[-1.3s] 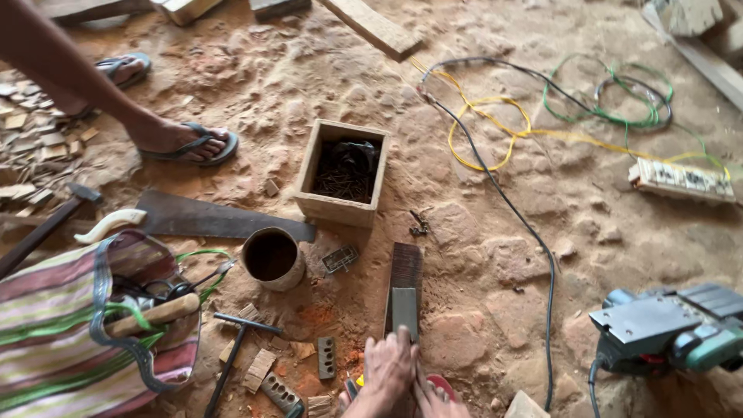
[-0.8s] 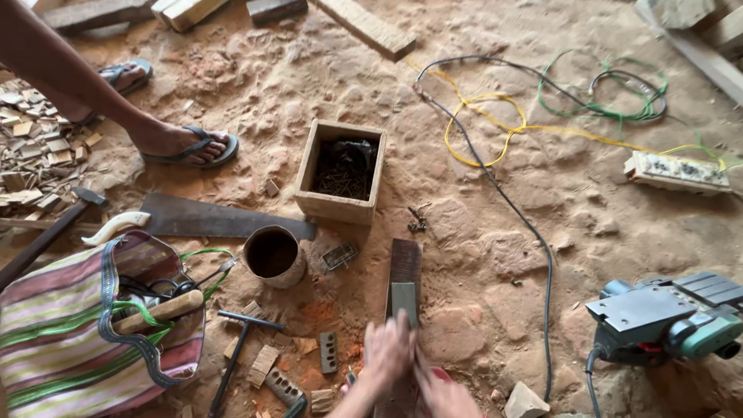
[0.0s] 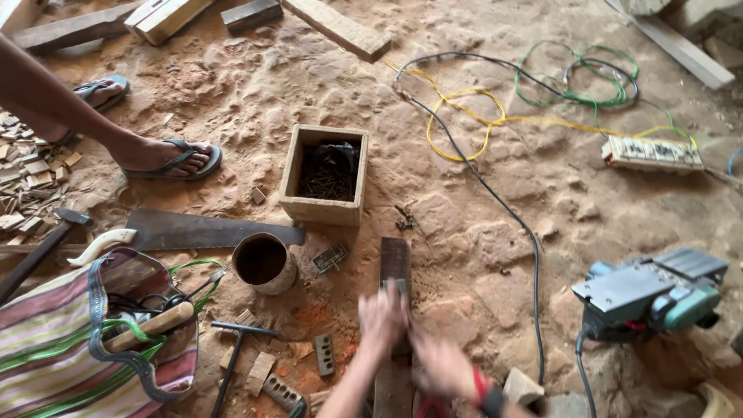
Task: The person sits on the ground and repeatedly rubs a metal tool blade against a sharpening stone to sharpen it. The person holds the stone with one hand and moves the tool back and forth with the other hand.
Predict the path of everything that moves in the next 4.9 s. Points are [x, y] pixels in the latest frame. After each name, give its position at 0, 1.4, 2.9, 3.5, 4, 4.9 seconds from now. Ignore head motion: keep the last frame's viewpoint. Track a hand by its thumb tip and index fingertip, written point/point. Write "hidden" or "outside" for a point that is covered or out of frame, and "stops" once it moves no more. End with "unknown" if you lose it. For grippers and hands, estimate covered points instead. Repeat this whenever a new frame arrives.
metal tool blade: [407, 325] [406, 304] [409, 325] [407, 312] [407, 337] [406, 311]
left hand: [407, 295]/[393, 279] [404, 279]/[391, 267] [406, 297]/[390, 280] [403, 285]/[390, 273] [405, 312]/[390, 298] [401, 286]/[387, 267]
right hand: [414, 375]/[412, 316] [402, 352]/[412, 297] [403, 373]/[412, 313] [409, 366]/[415, 311] [399, 393]/[414, 330] [403, 359]/[409, 303]

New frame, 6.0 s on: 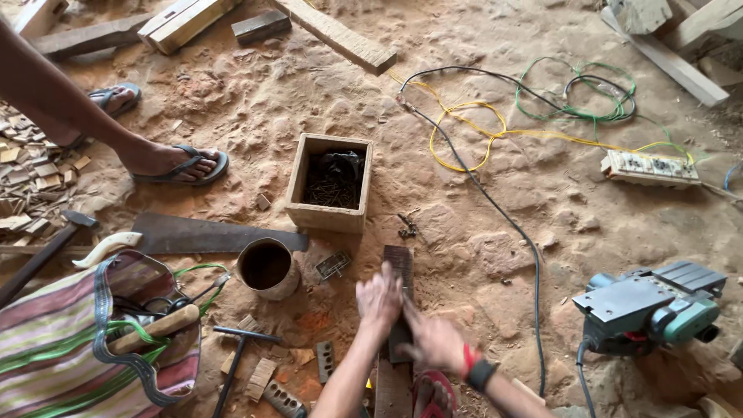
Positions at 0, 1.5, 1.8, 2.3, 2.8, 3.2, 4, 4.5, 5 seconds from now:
metal tool blade: [402, 300] [407, 341] [405, 318] [403, 296] [405, 300] [406, 345] [403, 297] [402, 296] [406, 330]
left hand: [402, 277]/[386, 264] [406, 319]/[391, 301] [404, 297]/[386, 276] [404, 276]/[388, 262] [406, 278]/[390, 267] [408, 326]/[391, 303] [403, 277]/[389, 267] [402, 272]/[387, 259] [406, 306]/[389, 286]
right hand: [401, 354]/[410, 296] [402, 403]/[410, 336] [405, 374]/[409, 311] [402, 350]/[410, 293] [401, 354]/[411, 297] [400, 400]/[412, 341] [399, 349]/[411, 290] [399, 348]/[411, 294] [400, 381]/[408, 324]

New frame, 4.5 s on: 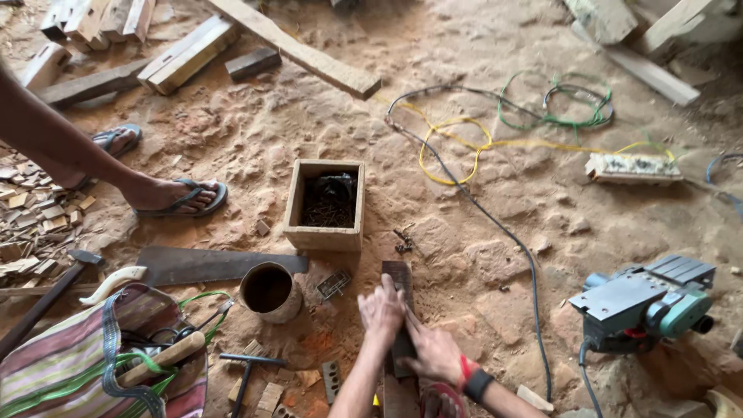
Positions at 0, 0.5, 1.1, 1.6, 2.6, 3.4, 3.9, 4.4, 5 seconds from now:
metal tool blade: [404, 311] [410, 345] [409, 335] [413, 356] [415, 381] [409, 323] [415, 349] [414, 365] [416, 350]
left hand: [403, 287]/[386, 276] [408, 321]/[391, 302] [406, 309]/[394, 303] [409, 332]/[391, 314] [414, 353]/[396, 335] [406, 301]/[392, 293] [412, 326]/[393, 304] [413, 347]/[393, 325] [413, 329]/[393, 310]
right hand: [405, 364]/[413, 308] [407, 397]/[411, 338] [410, 392]/[416, 331] [420, 403]/[416, 346] outside/[423, 365] [412, 378]/[415, 322] [413, 408]/[419, 349] outside/[416, 361] [414, 407]/[415, 349]

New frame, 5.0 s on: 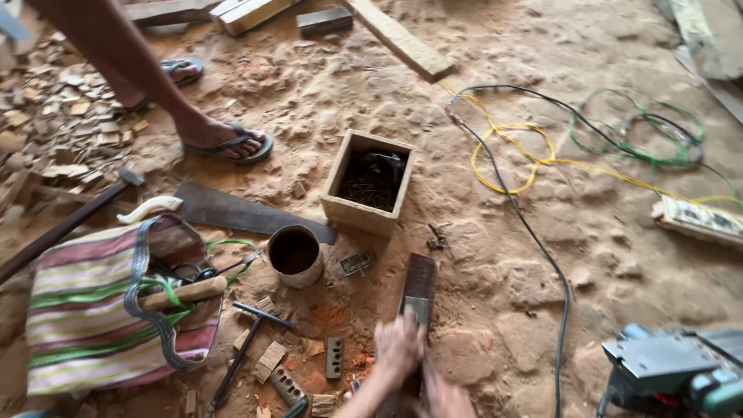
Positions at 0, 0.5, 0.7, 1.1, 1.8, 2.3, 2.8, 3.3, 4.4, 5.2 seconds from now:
metal tool blade: [424, 348] [419, 369] [424, 310] [422, 358] [424, 330] [421, 352] [416, 364] [418, 365] [421, 353] [420, 337]
left hand: [426, 327]/[411, 302] [424, 350]/[411, 330] [428, 292]/[414, 274] [424, 339]/[411, 319] [428, 310]/[413, 293] [425, 331]/[409, 309] [423, 343]/[406, 321] [422, 341]/[407, 320] [426, 335]/[408, 309] [422, 317]/[407, 299]
right hand: [408, 402]/[423, 346] outside/[421, 365] [415, 363]/[433, 310] outside/[429, 353] [414, 389]/[427, 326] [403, 405]/[424, 346] [404, 412]/[425, 352] [406, 405]/[424, 350] [408, 392]/[423, 338] [401, 389]/[424, 330]

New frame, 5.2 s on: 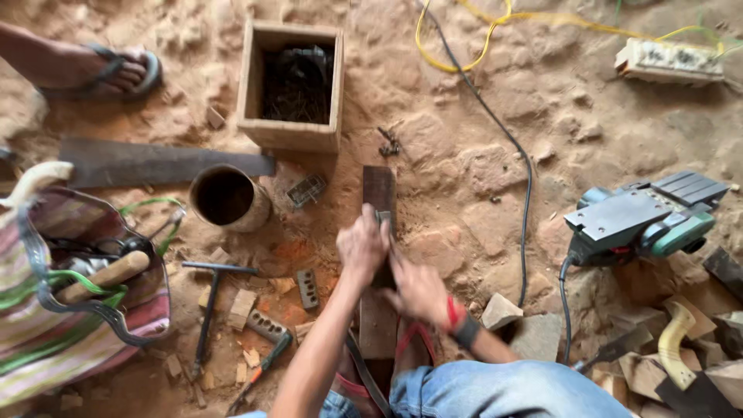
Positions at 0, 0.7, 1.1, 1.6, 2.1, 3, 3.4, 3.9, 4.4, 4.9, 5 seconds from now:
metal tool blade: [389, 246] [384, 216] [392, 259] [397, 276] [394, 271] [397, 211] [404, 277] [401, 265] [391, 267] [390, 239] [392, 275]
left hand: [388, 226]/[369, 211] [385, 194]/[366, 180] [392, 242]/[375, 221] [398, 254]/[379, 235] [392, 249]/[373, 230] [400, 193]/[383, 164] [402, 256]/[384, 235] [400, 246]/[385, 234] [392, 251]/[374, 237] [387, 219]/[367, 201] [395, 256]/[375, 243]
right hand: [378, 297]/[391, 240] [376, 267]/[388, 213] [391, 311]/[393, 255] [392, 303]/[396, 256] [398, 303]/[395, 263] [398, 266]/[405, 212] [407, 312]/[410, 263] [403, 308]/[402, 265] [406, 292]/[389, 263] [385, 291]/[392, 236] [388, 332]/[391, 277]

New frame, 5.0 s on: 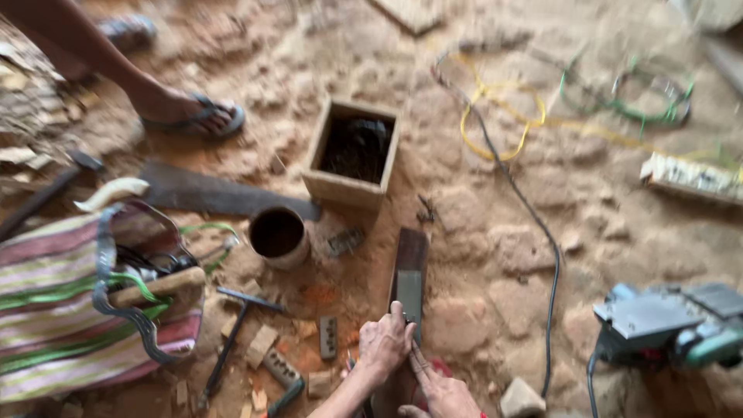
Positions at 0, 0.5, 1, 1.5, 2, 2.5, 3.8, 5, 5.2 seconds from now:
metal tool blade: [411, 341] [411, 315] [413, 284] [413, 280] [417, 285] [416, 307] [412, 272] [410, 286] [409, 356]
left hand: [416, 322]/[397, 305] [413, 295]/[394, 273] [416, 262]/[398, 245] [417, 255]/[398, 242] [416, 262]/[402, 252] [417, 283]/[403, 267] [417, 250]/[400, 238] [413, 263]/[395, 243] [413, 335]/[398, 319]
right hand: [400, 403]/[412, 343] [401, 381]/[414, 310] [410, 346]/[426, 289] [406, 333]/[421, 282] [404, 340]/[423, 280] [401, 362]/[416, 301] [402, 322]/[417, 269] [402, 340]/[413, 283] outside/[413, 351]

